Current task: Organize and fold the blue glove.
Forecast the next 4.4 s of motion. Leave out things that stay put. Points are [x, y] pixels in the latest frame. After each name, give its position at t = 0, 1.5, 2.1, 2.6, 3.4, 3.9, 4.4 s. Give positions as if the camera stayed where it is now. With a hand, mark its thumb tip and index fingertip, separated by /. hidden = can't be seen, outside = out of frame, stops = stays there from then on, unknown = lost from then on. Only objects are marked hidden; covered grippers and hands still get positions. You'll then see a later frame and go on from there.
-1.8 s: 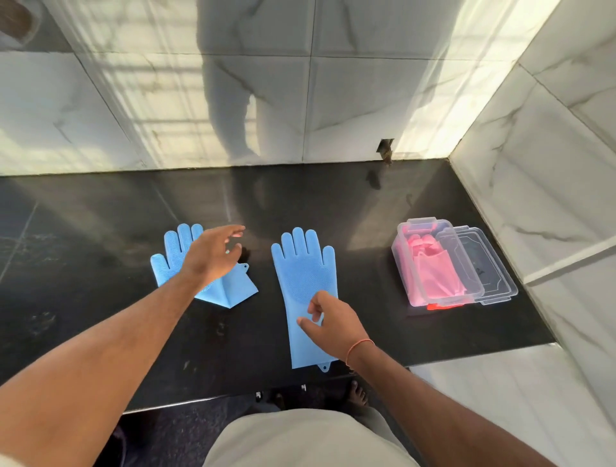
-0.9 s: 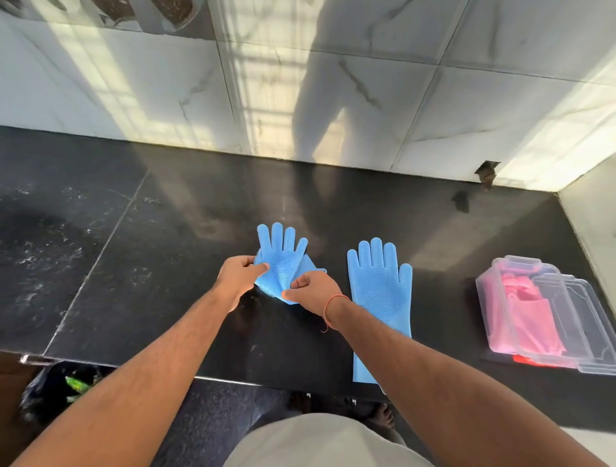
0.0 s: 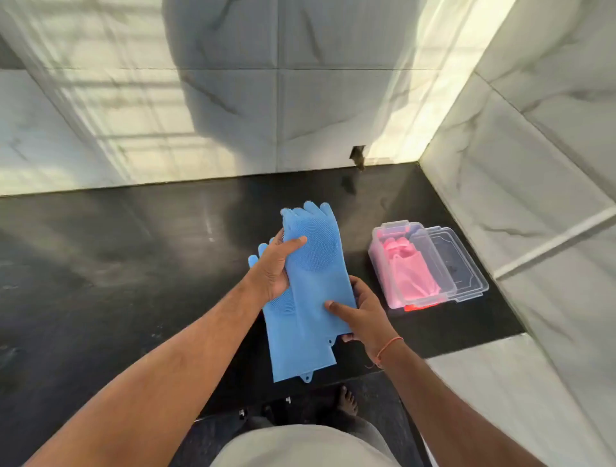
blue silicone glove: [318, 270] [354, 285] [358, 273] [358, 273] [358, 273] [373, 290] [336, 267]
left hand: [308, 239]/[309, 225] [306, 282]/[298, 250] [299, 354]/[292, 318] [299, 350]/[290, 315] [356, 290]/[354, 267] [371, 260]/[352, 248] [299, 237]/[303, 235]
right hand: [325, 302]/[334, 284] [361, 328]/[377, 306] [338, 324]/[336, 293] [333, 323]/[332, 293] [376, 340]/[382, 326] [373, 338]/[384, 328] [327, 334]/[321, 322]

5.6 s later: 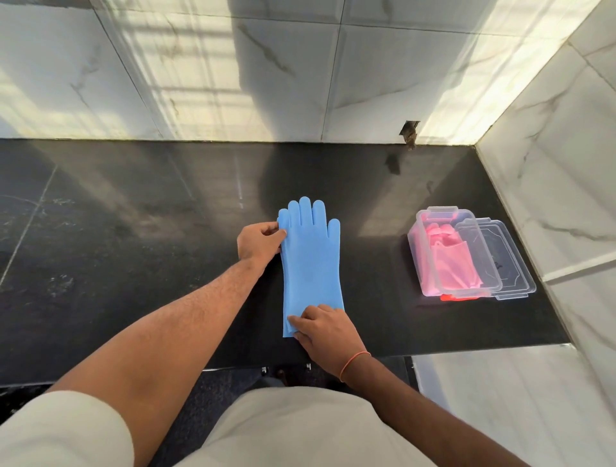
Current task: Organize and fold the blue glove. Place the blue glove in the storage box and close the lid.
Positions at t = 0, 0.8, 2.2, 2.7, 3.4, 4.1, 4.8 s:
blue silicone glove: [312, 267] [313, 274] [314, 299] [310, 281] [312, 286] [367, 253] [460, 251]
blue silicone glove: hidden hidden hidden hidden [312, 294] [377, 261] [488, 256]
left hand: [282, 233]/[279, 226] [290, 317]/[279, 327] [287, 321]/[297, 312] [284, 300]/[283, 308] [304, 297]/[297, 286] [360, 252]/[349, 233] [453, 246]/[432, 228]
right hand: [297, 324]/[292, 311] [339, 316]/[348, 296] [345, 324]/[335, 313] [335, 287]/[342, 291] [318, 291]/[330, 287] [384, 257]/[396, 245] [484, 262]/[491, 249]

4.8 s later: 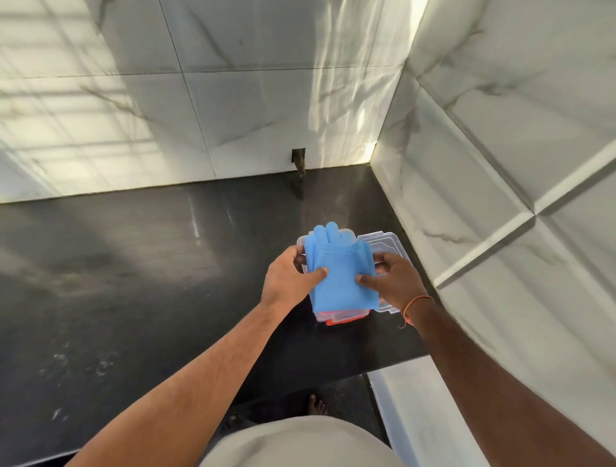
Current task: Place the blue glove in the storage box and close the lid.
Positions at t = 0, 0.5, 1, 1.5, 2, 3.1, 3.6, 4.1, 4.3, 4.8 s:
blue silicone glove: [340, 272] [339, 272] [331, 273] [328, 273] [261, 260] [240, 265] stops
blue silicone glove: [341, 277] [340, 277] [329, 278] [326, 277] [261, 264] hidden hidden hidden hidden hidden
clear plastic storage box with red latches: [339, 284] [339, 284] [339, 284] [332, 274] [268, 261] [243, 268] stops
clear plastic lid: [387, 252] [387, 252] [387, 252] [387, 252] [387, 252] [387, 252] [392, 272] [384, 269] [368, 244] [268, 234]
left hand: [326, 269]/[308, 252] [324, 266]/[331, 235] [318, 272]/[339, 249] [321, 272]/[333, 254] [245, 298]/[244, 265] [295, 286]/[304, 251] [369, 254]/[379, 233] [341, 240]/[345, 248] [330, 217]/[333, 219] [213, 226]/[214, 211]
right hand: [357, 280]/[366, 265] [350, 269]/[359, 245] [333, 291]/[334, 271] [325, 293]/[327, 269] [279, 266]/[278, 264] [341, 286]/[345, 265] [411, 318]/[417, 309] [406, 304]/[404, 304] [395, 278]/[394, 278] [321, 249]/[315, 238]

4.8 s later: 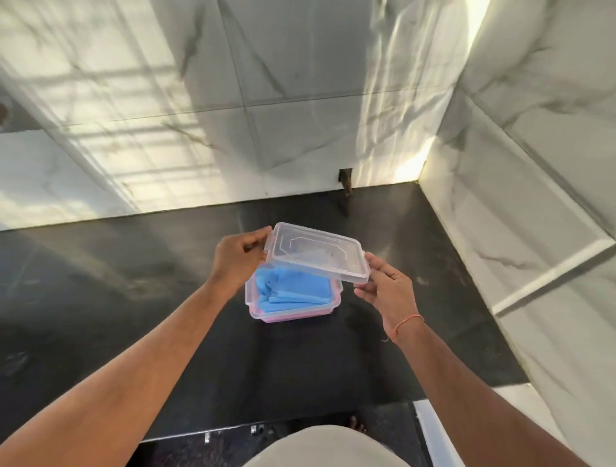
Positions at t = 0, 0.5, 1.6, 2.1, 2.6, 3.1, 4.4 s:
clear plastic lid: [317, 252] [287, 278] [290, 281] [290, 280] [290, 282] [291, 285] [290, 295]
left hand: [267, 244]/[268, 230] [245, 279]/[245, 267] [256, 290]/[251, 283] [258, 290]/[256, 289] [250, 286]/[236, 271] [250, 290]/[229, 266] [277, 282]/[271, 252]
right hand: [368, 269]/[363, 257] [328, 275]/[333, 268] [326, 280]/[335, 277] [325, 281]/[328, 282] [328, 277]/[335, 259] [331, 285]/[344, 260] [301, 282]/[306, 250]

